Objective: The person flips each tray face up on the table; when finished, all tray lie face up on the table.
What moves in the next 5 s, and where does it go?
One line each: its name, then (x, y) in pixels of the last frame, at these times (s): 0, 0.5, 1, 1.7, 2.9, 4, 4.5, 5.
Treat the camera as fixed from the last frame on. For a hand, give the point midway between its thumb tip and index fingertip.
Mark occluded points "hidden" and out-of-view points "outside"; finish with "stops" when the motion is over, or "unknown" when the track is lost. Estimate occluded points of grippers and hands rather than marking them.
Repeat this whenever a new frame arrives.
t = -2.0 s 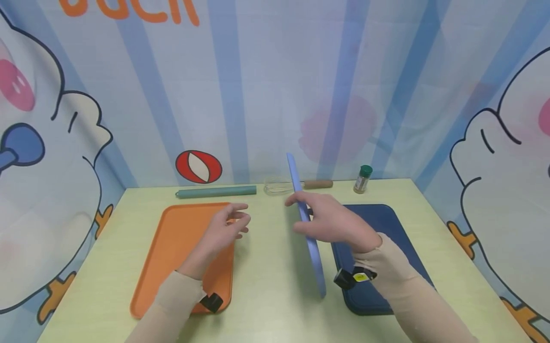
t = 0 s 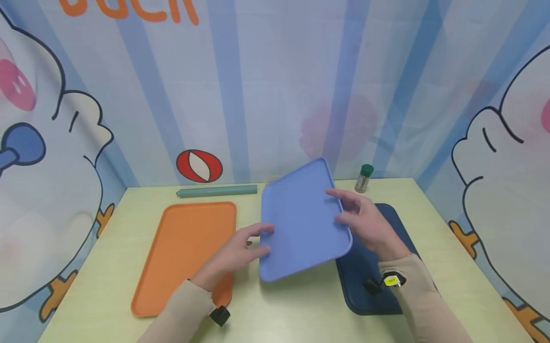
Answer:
light blue tray: (302, 221) (302, 225) (302, 225) (300, 223) (289, 232) (287, 247) stops
left hand: (273, 232) (265, 229) (261, 226) (257, 223) (253, 230) (251, 241) stops
right hand: (326, 202) (326, 207) (328, 210) (329, 211) (320, 231) (319, 243) stops

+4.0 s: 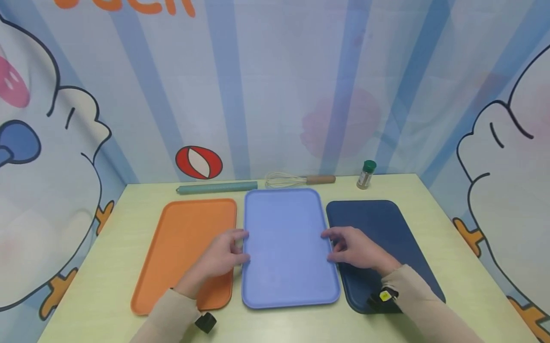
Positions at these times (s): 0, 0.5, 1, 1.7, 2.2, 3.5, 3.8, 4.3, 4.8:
left hand: (251, 238) (249, 238) (247, 239) (249, 241) (245, 249) (246, 249) (253, 240) (274, 235) (302, 239)
right hand: (320, 241) (320, 241) (318, 240) (318, 240) (317, 242) (318, 242) (318, 241) (332, 233) (351, 225)

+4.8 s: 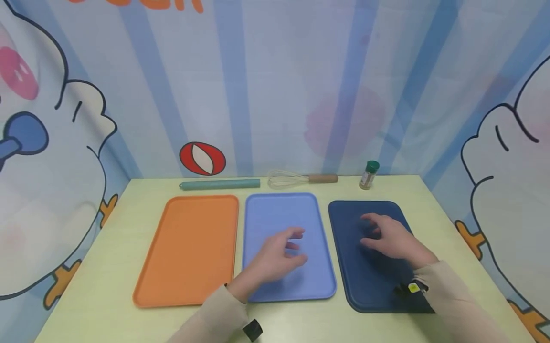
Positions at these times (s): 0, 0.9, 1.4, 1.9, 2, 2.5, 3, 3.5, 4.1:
left hand: (304, 237) (345, 231) (347, 227) (348, 228) (349, 228) (350, 230) (348, 230) (349, 228) (342, 222)
right hand: (353, 225) (391, 231) (395, 236) (397, 237) (397, 236) (396, 232) (396, 234) (395, 234) (390, 236)

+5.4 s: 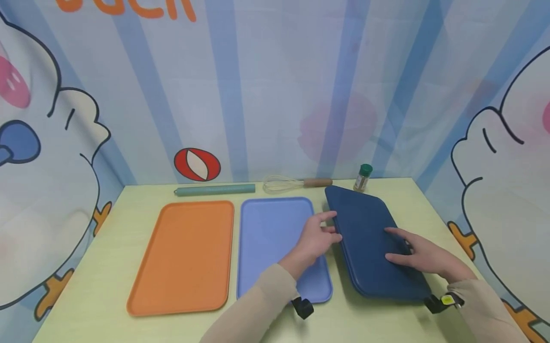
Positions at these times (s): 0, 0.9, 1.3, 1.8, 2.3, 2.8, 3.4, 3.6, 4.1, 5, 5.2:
dark navy tray: (375, 244) (376, 242) (374, 241) (373, 240) (375, 239) (376, 240) (379, 239) (381, 238) (387, 234) (400, 231) (403, 229)
left hand: (334, 220) (337, 212) (338, 209) (337, 206) (343, 204) (346, 201) (348, 200) (348, 200) (346, 204) (346, 213) (357, 221)
right hand: (375, 237) (352, 230) (346, 228) (342, 230) (336, 238) (345, 237) (350, 236) (354, 237) (363, 227) (387, 216) (390, 212)

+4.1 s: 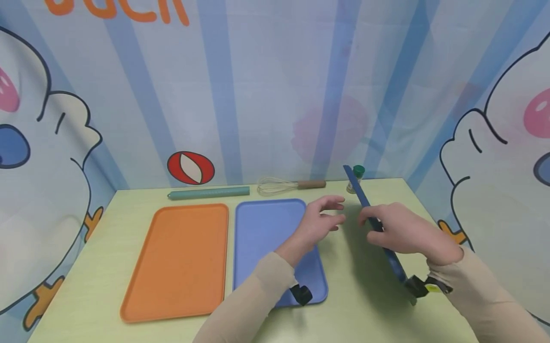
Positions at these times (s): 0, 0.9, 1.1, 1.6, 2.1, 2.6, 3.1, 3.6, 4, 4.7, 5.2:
dark navy tray: (380, 233) (392, 230) (395, 228) (389, 229) (388, 225) (387, 223) (385, 221) (386, 218) (383, 218) (376, 225) (373, 231)
left hand: (340, 205) (340, 214) (350, 221) (374, 230) (370, 232) (364, 231) (338, 220) (334, 217) (333, 216) (331, 220) (330, 225)
right hand: (356, 226) (379, 215) (382, 211) (390, 206) (400, 203) (403, 202) (404, 203) (409, 205) (406, 208) (398, 222) (395, 226)

